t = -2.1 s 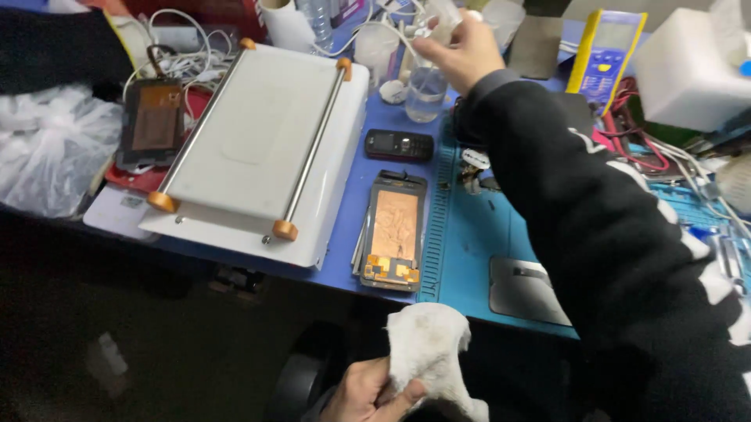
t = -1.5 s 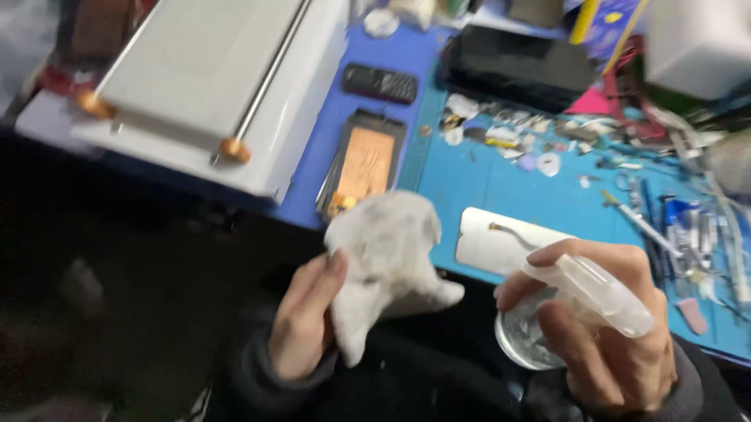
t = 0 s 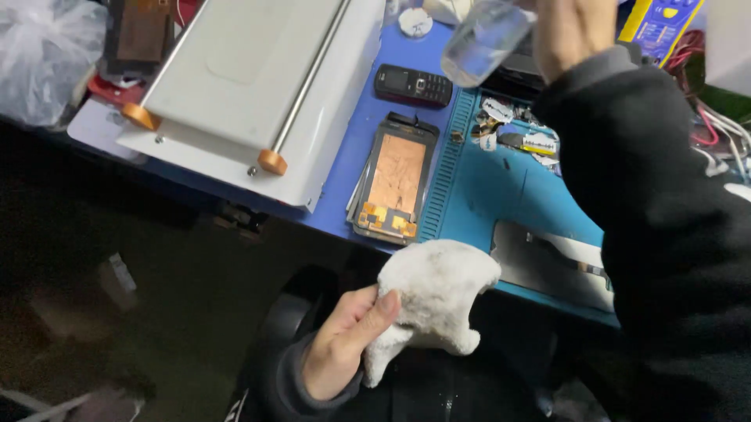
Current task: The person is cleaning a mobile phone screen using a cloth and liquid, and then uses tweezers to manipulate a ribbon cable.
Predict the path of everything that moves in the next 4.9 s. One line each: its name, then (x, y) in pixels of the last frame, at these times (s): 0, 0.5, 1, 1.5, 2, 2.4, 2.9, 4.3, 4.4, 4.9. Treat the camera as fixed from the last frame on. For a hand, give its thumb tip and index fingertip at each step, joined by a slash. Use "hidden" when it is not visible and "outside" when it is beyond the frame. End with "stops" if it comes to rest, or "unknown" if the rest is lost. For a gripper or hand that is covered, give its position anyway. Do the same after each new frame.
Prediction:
white cleaning cloth: (434, 295) (486, 284) (596, 347) (639, 367) (651, 307) (624, 293) (601, 282) (598, 263) (624, 270) (605, 258)
clear spray bottle: (478, 164) (463, 53) (463, 53) hidden hidden hidden hidden hidden hidden hidden
silver-backed phone screen with ribbon cable: (554, 265) (554, 265) (554, 265) (554, 265) (552, 253) (554, 255) (558, 254) (572, 249) stops
left hand: (392, 302)/(426, 298) (447, 281)/(484, 272) (602, 351)/(592, 353) (614, 366)/(604, 333) (552, 263)/(568, 254) (540, 250)/(549, 247) (541, 248)/(551, 244) (532, 246)/(536, 244) stops

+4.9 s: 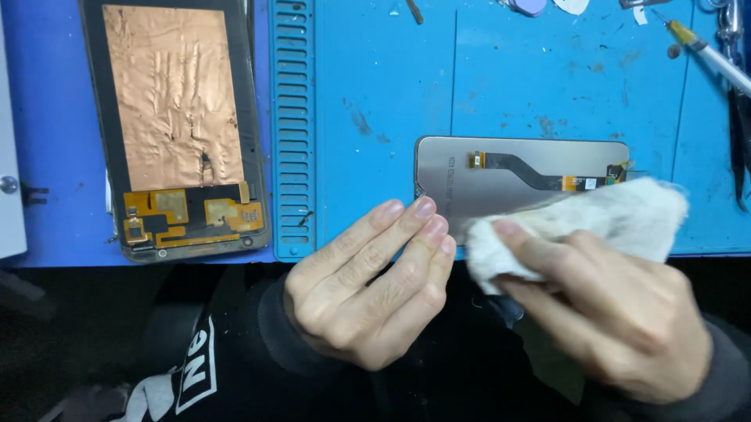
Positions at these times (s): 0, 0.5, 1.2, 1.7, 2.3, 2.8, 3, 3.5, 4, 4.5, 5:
white cleaning cloth: (581, 223) (578, 222) (595, 234) (573, 236) (557, 223) (544, 198) (544, 208) (543, 225) (541, 215) (560, 226) (562, 201)
silver-backed phone screen with ribbon cable: (522, 190) (519, 195) (536, 206) (532, 203) (525, 203) (525, 213) (524, 213) (524, 215) (529, 216) (542, 219) (536, 220)
left hand: (444, 249)/(450, 246) (443, 253)/(444, 262) (427, 250)/(446, 253) (427, 253)/(446, 252) (423, 255)/(438, 256) (415, 254)/(429, 257) (417, 255)/(432, 260) (419, 256)/(435, 264) (424, 260)/(440, 259) (427, 265)/(446, 256) (430, 260)/(445, 254)
right hand: (534, 277)/(522, 255) (546, 262)/(531, 234) (550, 267)/(526, 232) (510, 279)/(499, 260) (494, 263)/(476, 246) (487, 229)/(466, 205) (497, 254)/(472, 230) (485, 250)/(457, 225) (481, 247)/(448, 212) (493, 258)/(466, 228) (502, 228)/(475, 207)

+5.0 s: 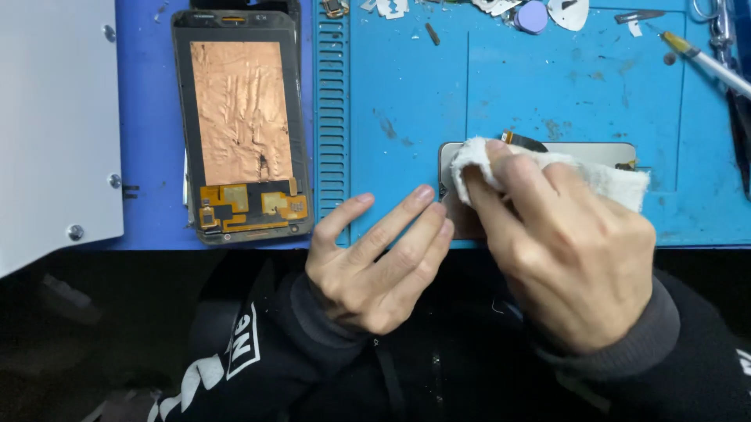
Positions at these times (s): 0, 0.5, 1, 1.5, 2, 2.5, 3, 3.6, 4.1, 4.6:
white cleaning cloth: (563, 173) (567, 213) (567, 227) (563, 211) (579, 185) (581, 179) (579, 181) (655, 171) (663, 187) (627, 208)
left hand: (439, 229)/(452, 223) (440, 228)/(455, 226) (432, 226)/(449, 227) (432, 227)/(449, 224) (432, 222)/(447, 226) stops
right hand: (509, 203)/(482, 184) (518, 236)/(493, 220) (517, 252)/(491, 230) (507, 239)/(493, 223) (522, 202)/(500, 184) (529, 205)/(510, 188) (518, 196)/(494, 175) (602, 184)/(576, 151) (607, 216)/(579, 177) (555, 232)/(541, 211)

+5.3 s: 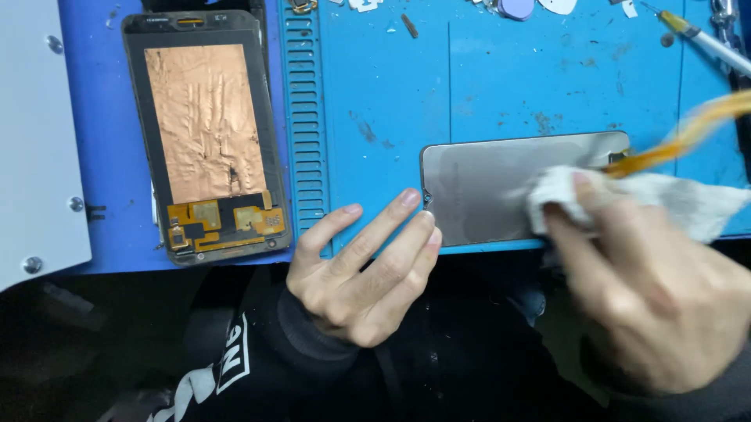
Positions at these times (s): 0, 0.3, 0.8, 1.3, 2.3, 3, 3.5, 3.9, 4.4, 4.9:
white cleaning cloth: (645, 202) (628, 194) (648, 170) (537, 173) (612, 176) (569, 211) (557, 225) (550, 204) (572, 217) (574, 204)
silver-backed phone screen with ribbon cable: (526, 189) (519, 191) (520, 191) (517, 186) (518, 202) (517, 200) (517, 200) (513, 202) stops
left hand: (422, 224)/(437, 240) (423, 224)/(437, 243) (421, 228)/(435, 246) (421, 228)/(433, 245) (419, 233)/(434, 248) (421, 238)/(431, 248) (422, 247)/(434, 249) (421, 242)/(434, 246) (421, 236)/(431, 247) (418, 235)/(429, 246)
right hand: (571, 230)/(554, 204) (563, 199)/(543, 172) (578, 169)/(550, 147) (486, 188)/(461, 169) (529, 199)/(496, 185) (508, 232)/(478, 213) (493, 251)/(468, 230) (504, 237)/(478, 222) (517, 237)/(490, 221) (513, 220)/(485, 207)

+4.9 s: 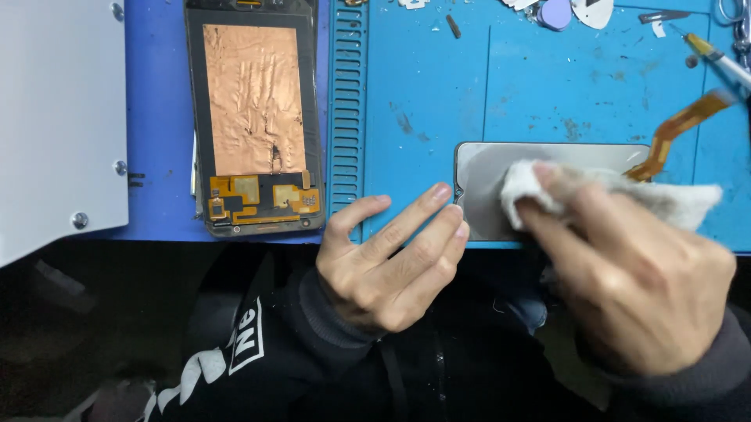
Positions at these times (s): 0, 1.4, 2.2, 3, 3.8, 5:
white cleaning cloth: (610, 197) (578, 196) (608, 223) (620, 252) (654, 241) (676, 207)
silver-backed phone screen with ribbon cable: (554, 192) (564, 198) (570, 194) (577, 191) (573, 194) (566, 205)
left hand: (453, 218)/(464, 229) (462, 231)/(462, 248) (463, 222)/(471, 239) (467, 226)/(478, 242) (467, 230)/(478, 249) (456, 230)/(470, 258)
right hand: (545, 212)/(519, 197) (516, 226)/(492, 199) (562, 253)/(544, 231) (582, 264)/(573, 242) (589, 259)/(580, 228) (715, 240)/(674, 189)

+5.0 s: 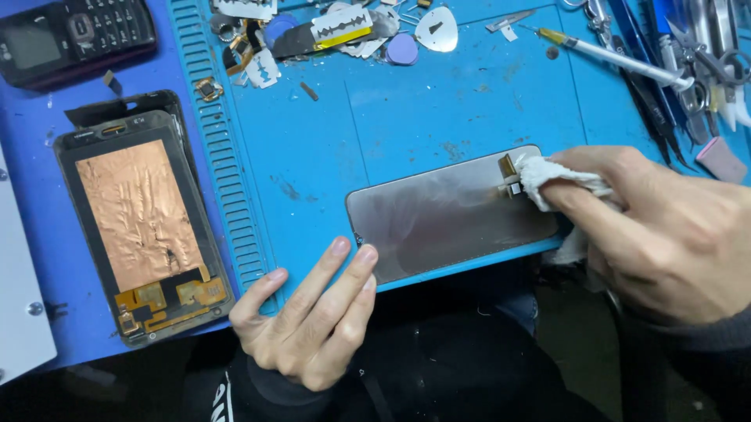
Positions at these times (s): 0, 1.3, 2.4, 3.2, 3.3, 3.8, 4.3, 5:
white cleaning cloth: (563, 188) (557, 176) (718, 129) (634, 114) (739, 168) (678, 312) (602, 309) outside
silver-backed phone screen with ribbon cable: (452, 217) (445, 215) (441, 217) (448, 217) (445, 218) (426, 217) (447, 229) (450, 237)
left hand: (358, 266)/(374, 290) (483, 250)/(504, 237) (480, 247)/(503, 241) (488, 247)/(510, 241) (482, 247)/(508, 240) (457, 285)/(474, 249) (466, 300)/(486, 261) (489, 265)/(517, 261)
right hand: (607, 210)/(554, 172) (585, 193)/(547, 175) (659, 133)/(725, 63) (646, 114)/(658, 92) (678, 171)/(682, 159) (672, 285)/(671, 280) (635, 288)/(637, 280) (724, 300)/outside

